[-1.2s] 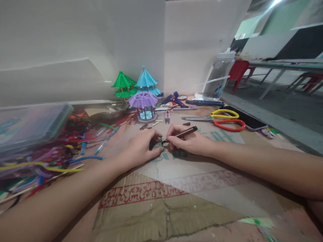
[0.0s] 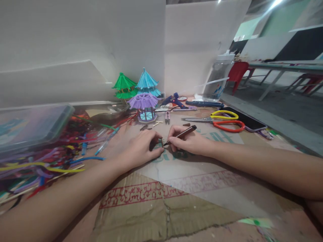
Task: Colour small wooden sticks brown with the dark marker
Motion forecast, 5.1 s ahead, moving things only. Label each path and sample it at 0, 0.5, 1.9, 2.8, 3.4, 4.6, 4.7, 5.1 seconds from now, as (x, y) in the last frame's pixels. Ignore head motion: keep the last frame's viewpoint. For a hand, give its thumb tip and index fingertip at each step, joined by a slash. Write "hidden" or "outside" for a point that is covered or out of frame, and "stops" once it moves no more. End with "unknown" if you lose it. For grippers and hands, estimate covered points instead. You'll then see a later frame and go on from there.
dark brown marker: (181, 135) (182, 132) (185, 126) (183, 130) stops
small brown wooden stick: (162, 143) (152, 146) hidden hidden hidden hidden hidden hidden
left hand: (162, 148)/(160, 141) (164, 149)/(162, 142) (159, 152)/(165, 150) (160, 155)/(168, 150) stops
right hand: (167, 141)/(171, 142) (168, 136)/(170, 138) (171, 129)/(174, 128) (172, 134)/(175, 135) stops

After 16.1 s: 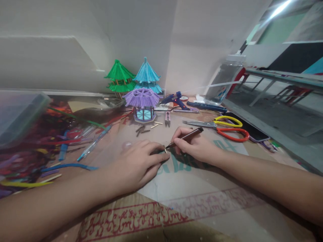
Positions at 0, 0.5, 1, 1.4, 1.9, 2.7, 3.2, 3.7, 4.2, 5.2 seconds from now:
left hand: (158, 164)/(170, 159) (158, 164)/(169, 159) (159, 163)/(167, 156) (157, 162)/(165, 143) (159, 161)/(167, 149) (158, 161)/(166, 149) stops

